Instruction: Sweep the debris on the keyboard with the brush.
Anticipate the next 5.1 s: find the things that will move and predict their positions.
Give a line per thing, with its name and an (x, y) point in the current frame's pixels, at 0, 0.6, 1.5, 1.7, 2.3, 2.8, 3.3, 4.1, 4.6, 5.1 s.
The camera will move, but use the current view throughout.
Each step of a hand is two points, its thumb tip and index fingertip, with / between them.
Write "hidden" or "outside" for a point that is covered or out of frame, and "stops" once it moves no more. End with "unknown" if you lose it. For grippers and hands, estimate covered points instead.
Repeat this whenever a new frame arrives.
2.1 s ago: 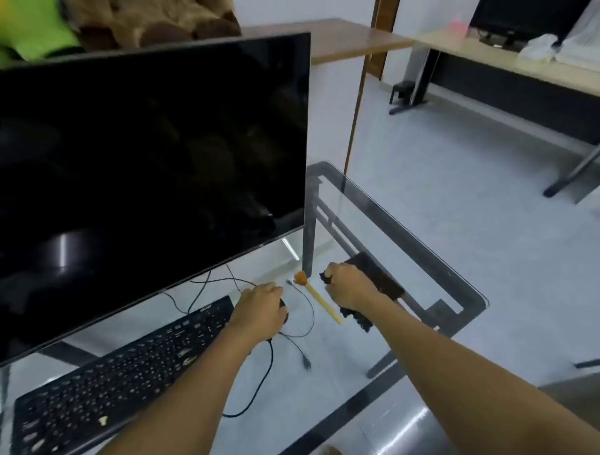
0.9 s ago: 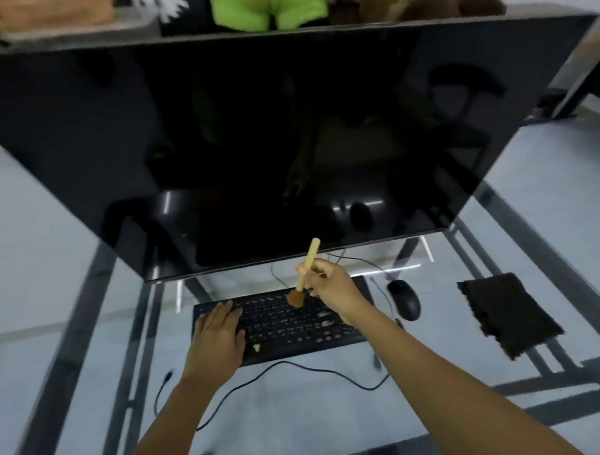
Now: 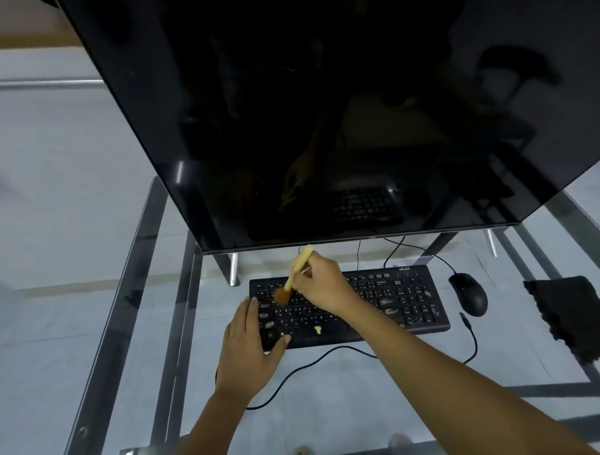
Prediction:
small brush with yellow handle: (294, 273) (288, 266) (271, 312) (300, 300) (297, 289) (280, 268) (319, 270) (339, 264) (345, 293) (364, 301)
left hand: (287, 334)/(254, 299) (285, 339)/(251, 299) (284, 340)/(250, 302) (292, 350)/(249, 300) (294, 340)/(250, 298) (292, 340)/(249, 298) (292, 340)/(249, 298) (333, 332)/(305, 289) (340, 342)/(310, 295) (345, 341)/(312, 296)
right hand: (299, 267)/(299, 266) (288, 262)/(289, 263) (267, 311)/(275, 311) (294, 295)/(301, 297) (298, 276)/(303, 279) (280, 258)/(282, 264) (317, 269)/(318, 273) (341, 261)/(339, 265) (345, 278)/(346, 285) (358, 287)/(362, 290)

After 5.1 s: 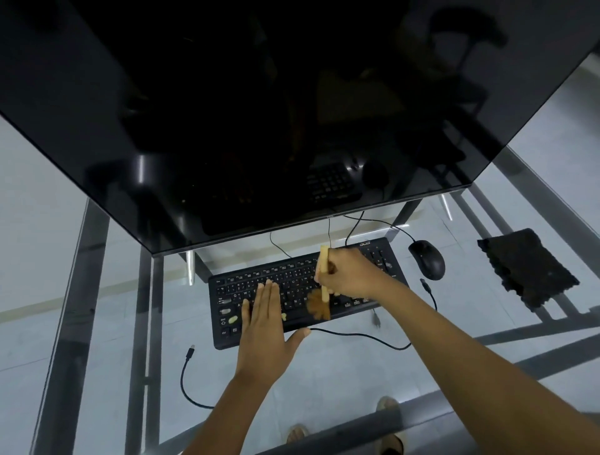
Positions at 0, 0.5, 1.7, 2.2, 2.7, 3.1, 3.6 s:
small brush with yellow handle: (323, 281) (315, 258) (369, 233) (340, 258) (384, 266) (392, 225) (398, 221)
left hand: (309, 324)/(275, 283) (315, 315)/(283, 274) (347, 296)/(316, 260) (348, 313)/(309, 263) (359, 311)/(320, 260) (366, 299)/(325, 253) (368, 297)/(326, 253)
right hand: (318, 268)/(322, 271) (311, 245)/(317, 253) (369, 228)/(366, 233) (338, 253)/(338, 258) (381, 258)/(383, 261) (389, 218)/(390, 225) (397, 216)/(395, 220)

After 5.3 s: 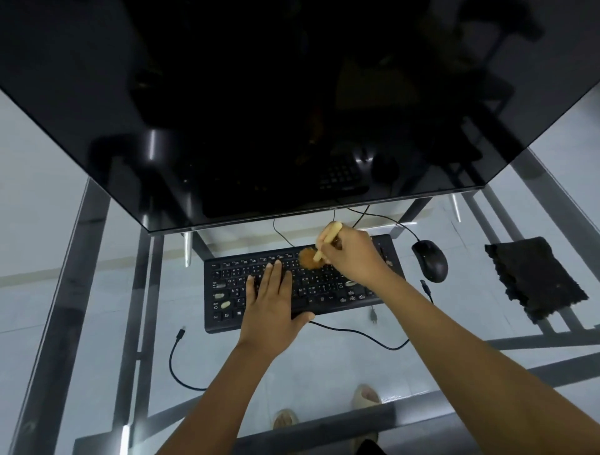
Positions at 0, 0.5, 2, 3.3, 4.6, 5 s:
small brush with yellow handle: (322, 247) (331, 269) (317, 253) (227, 242) (254, 295) (272, 248)
left hand: (313, 305)/(286, 265) (317, 309)/(290, 266) (259, 325)/(212, 283) (246, 321)/(200, 288) (251, 324)/(201, 288) (251, 324)/(203, 287)
right hand: (326, 239)/(323, 244) (328, 258)/(330, 263) (313, 243)/(316, 248) (230, 238)/(227, 242) (250, 285)/(252, 288) (271, 242)/(270, 246)

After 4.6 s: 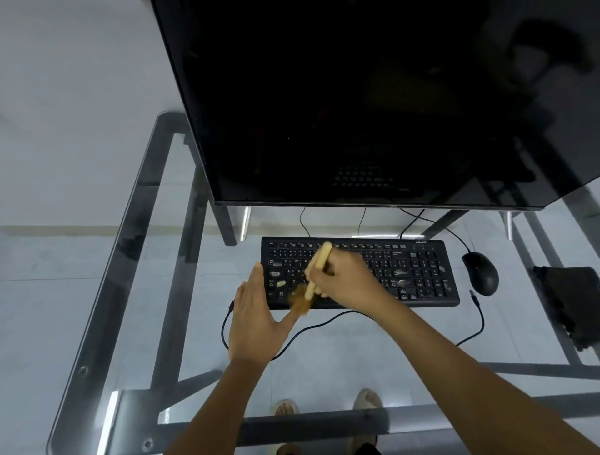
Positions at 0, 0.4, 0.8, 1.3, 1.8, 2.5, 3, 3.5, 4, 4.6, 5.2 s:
small brush with yellow handle: (314, 277) (337, 234) (318, 226) (373, 232) (391, 253) (399, 248) (430, 229) (453, 232) (447, 246) (468, 248) (426, 243)
left hand: (305, 305)/(259, 262) (304, 305)/(261, 262) (301, 304)/(261, 263) (356, 301)/(326, 256) (353, 307)/(326, 265) (367, 307)/(338, 269) (387, 303)/(363, 273) (416, 292)/(383, 250) (418, 303)/(383, 250) (415, 302)/(385, 249) (386, 296)/(360, 255)
right hand: (311, 266)/(313, 270) (337, 228)/(335, 231) (314, 220)/(312, 223) (372, 229)/(368, 231) (389, 245)/(387, 249) (396, 242)/(395, 244) (429, 223)/(426, 227) (455, 231)/(451, 232) (457, 238)/(452, 240) (471, 244)/(465, 245) (431, 237)/(429, 238)

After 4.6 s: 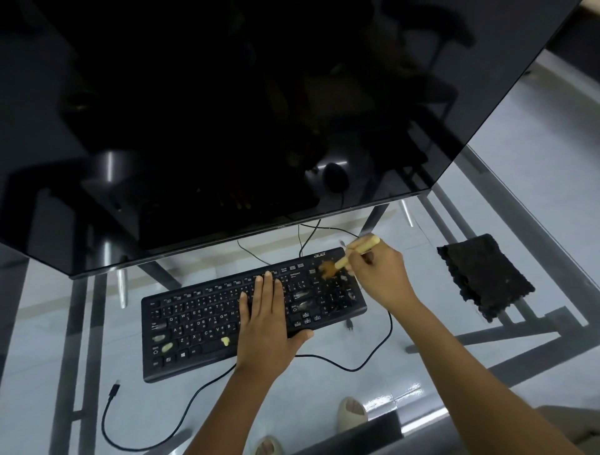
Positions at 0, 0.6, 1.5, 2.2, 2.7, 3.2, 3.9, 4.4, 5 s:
small brush with yellow handle: (349, 256) (306, 263) (197, 300) (146, 297) (175, 334) (201, 311) (240, 290) (259, 298) (248, 305)
left hand: (313, 325)/(275, 276) (278, 330)/(246, 291) (189, 363)/(127, 342) (173, 368)/(115, 350) (143, 378)/(112, 354) (163, 376)/(116, 351) (188, 372)/(133, 346) stops
right hand: (350, 251)/(346, 253) (310, 254)/(309, 256) (201, 283)/(203, 285) (153, 287)/(153, 285) (181, 323)/(174, 328) (207, 302)/(203, 304) (247, 281)/(241, 285) (263, 287)/(260, 291) (255, 292)/(253, 296)

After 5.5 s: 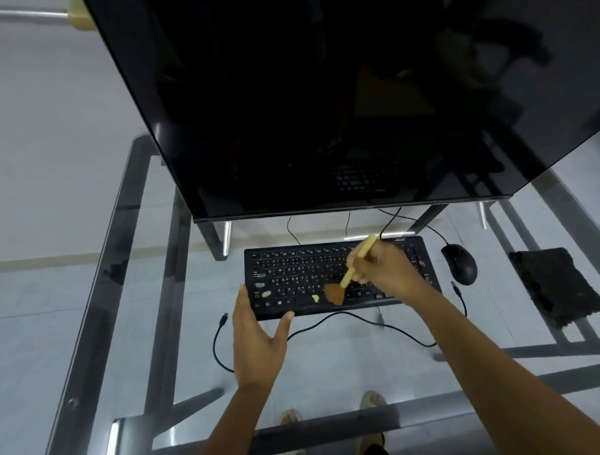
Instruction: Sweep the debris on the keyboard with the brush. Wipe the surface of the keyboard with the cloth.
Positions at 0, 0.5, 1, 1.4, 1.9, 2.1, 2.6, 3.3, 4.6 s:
small brush with yellow handle: (352, 268) (363, 250) (427, 234) (512, 264) (517, 274) (518, 284) stops
black cloth: (556, 284) (556, 284) (556, 284) (556, 284) (556, 284) (556, 286) (549, 275) (350, 269) (285, 298)
left hand: (290, 312)/(245, 283) (291, 312)/(244, 284) (365, 269)/(340, 239) (521, 227)/(509, 234) (527, 260)/(508, 248) (533, 250)/(518, 234) (559, 243)/(538, 228) (339, 263)/(337, 263) (289, 311)/(247, 268)
right hand: (356, 254)/(354, 258) (365, 241)/(363, 245) (432, 234)/(436, 233) (503, 275)/(507, 277) (510, 282)/(513, 274) (545, 262)/(550, 268) (574, 253)/(576, 252) (380, 248)/(377, 206) (273, 280)/(268, 264)

